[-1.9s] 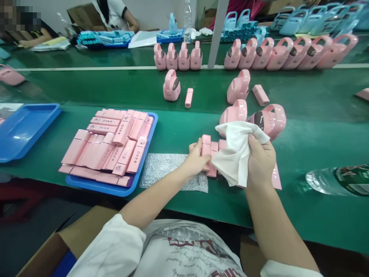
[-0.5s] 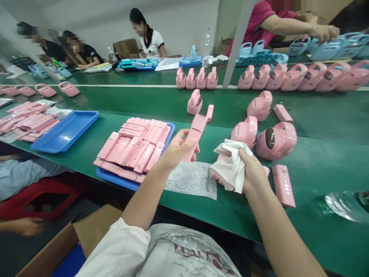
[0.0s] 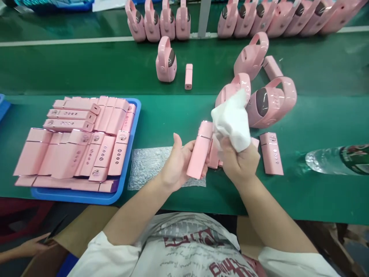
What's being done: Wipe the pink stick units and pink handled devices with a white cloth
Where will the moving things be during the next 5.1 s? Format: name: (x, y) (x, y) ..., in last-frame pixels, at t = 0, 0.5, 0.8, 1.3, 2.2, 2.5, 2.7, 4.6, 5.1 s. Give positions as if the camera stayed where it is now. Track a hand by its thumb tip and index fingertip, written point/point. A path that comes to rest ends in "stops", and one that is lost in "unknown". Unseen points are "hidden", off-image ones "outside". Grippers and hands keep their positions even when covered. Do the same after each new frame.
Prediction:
white cloth: (232, 123) (228, 119) (229, 133) (228, 133) (200, 146) (226, 132) (235, 127) (248, 118) (226, 128)
pink stick unit: (200, 149) (203, 154) (201, 150) (200, 148) (191, 160) (202, 150) (196, 146) hidden (197, 149)
left hand: (173, 130)/(209, 145) (167, 132)/(211, 153) (192, 137)/(212, 152) (195, 142)/(208, 146) (175, 134)/(202, 145) (193, 136)/(208, 149) (194, 139)/(205, 146) unknown
right hand: (224, 139)/(217, 128) (221, 135)/(214, 133) (225, 130)/(227, 123) (221, 131)/(218, 120) (199, 166)/(191, 164) unknown

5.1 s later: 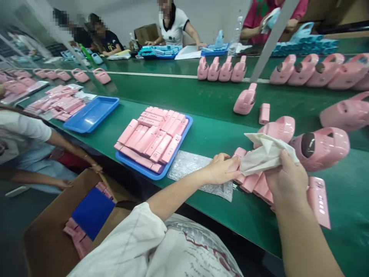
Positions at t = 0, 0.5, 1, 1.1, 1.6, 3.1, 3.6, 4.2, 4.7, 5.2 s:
white cloth: (266, 154) (261, 157) (258, 166) (260, 164) (264, 146) (245, 151) (264, 152) (264, 142) (262, 153) (222, 164)
pink stick unit: (171, 148) (172, 147) (206, 150) (221, 153) (232, 167) (225, 172) (229, 164) (229, 160) (231, 159) (222, 152)
left hand: (240, 175)/(239, 160) (178, 150)/(172, 143) (210, 140)/(208, 141) (226, 139)/(224, 145) (216, 139)/(241, 157) (230, 154)/(233, 164) (231, 147)/(242, 160) (238, 154)/(237, 157) (239, 155)/(239, 150) (217, 140)/(235, 153)
right hand: (281, 150)/(274, 143) (267, 150)/(266, 143) (263, 149)/(258, 149) (267, 148)/(260, 148) (262, 156)/(253, 150) (239, 169)/(232, 166) (268, 153)/(255, 151) (258, 160)/(248, 152) (270, 152)/(260, 147) (224, 175)/(213, 171)

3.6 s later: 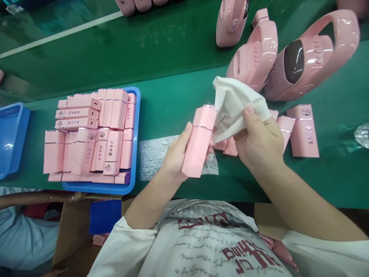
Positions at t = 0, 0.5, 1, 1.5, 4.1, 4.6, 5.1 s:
white cloth: (236, 108) (233, 93) (234, 110) (188, 149) hidden (256, 106) hidden
pink stick unit: (199, 142) (197, 138) (199, 136) (188, 128) hidden hidden hidden
pink stick unit: (83, 152) (83, 152) (83, 152) (83, 152) (199, 148) (200, 137) (200, 135)
left hand: (192, 119)/(212, 131) (202, 130)/(206, 128) (204, 131)/(204, 118) (172, 117)/(203, 122) (163, 120)/(215, 135) (163, 116)/(216, 135) (165, 115)/(216, 132)
right hand: (244, 108)/(225, 111) (232, 126)/(216, 117) (245, 104)/(231, 102) (195, 165)/(182, 164) unknown

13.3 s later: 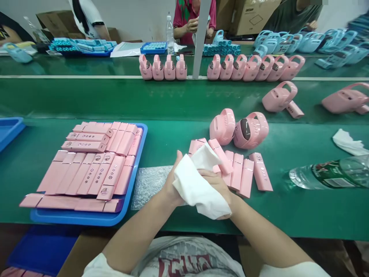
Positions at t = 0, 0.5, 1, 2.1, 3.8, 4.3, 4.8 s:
white cloth: (199, 183) (230, 154) (221, 159) (234, 156) (228, 156) (189, 171) (183, 176)
pink stick unit: (193, 165) (194, 164) (190, 158) hidden hidden hidden hidden
pink stick unit: (84, 145) (84, 145) (84, 145) (64, 159) (168, 201) (174, 174) (172, 164)
left hand: (188, 150)/(202, 164) (191, 152)/(203, 161) (194, 155)/(194, 154) (85, 153)/(89, 142) (159, 159)/(182, 149) (187, 154)/(187, 161) (175, 147)/(189, 152)
right hand: (208, 163)/(207, 156) (233, 154)/(234, 150) (222, 156)/(222, 150) (236, 154)/(240, 149) (230, 151)/(231, 147) (177, 197)/(174, 193) (187, 173)/(186, 167)

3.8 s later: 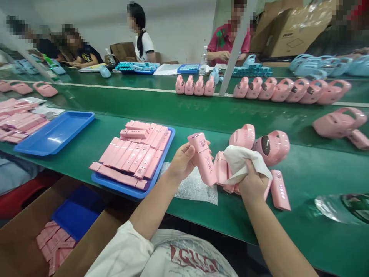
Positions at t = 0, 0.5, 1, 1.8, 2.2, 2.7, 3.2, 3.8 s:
white cloth: (243, 163) (207, 167) (202, 169) (225, 156) (229, 158) (220, 150) (219, 152) (215, 151)
pink stick unit: (202, 158) (198, 162) (196, 156) (199, 158) (201, 158) (208, 164) (216, 161) (217, 158)
left hand: (192, 146)/(206, 146) (207, 154)/(206, 159) (198, 147)/(209, 153) (199, 148)/(212, 156) (202, 147)/(210, 154) (213, 154)/(218, 166) (219, 162)/(226, 164) (219, 168)/(216, 169)
right hand: (246, 158)/(247, 156) (195, 184)/(193, 181) (206, 166)/(205, 164) (224, 154)/(222, 150) (222, 168)/(221, 159) (230, 156)/(217, 151) (228, 163)/(221, 151) (226, 160)/(224, 151)

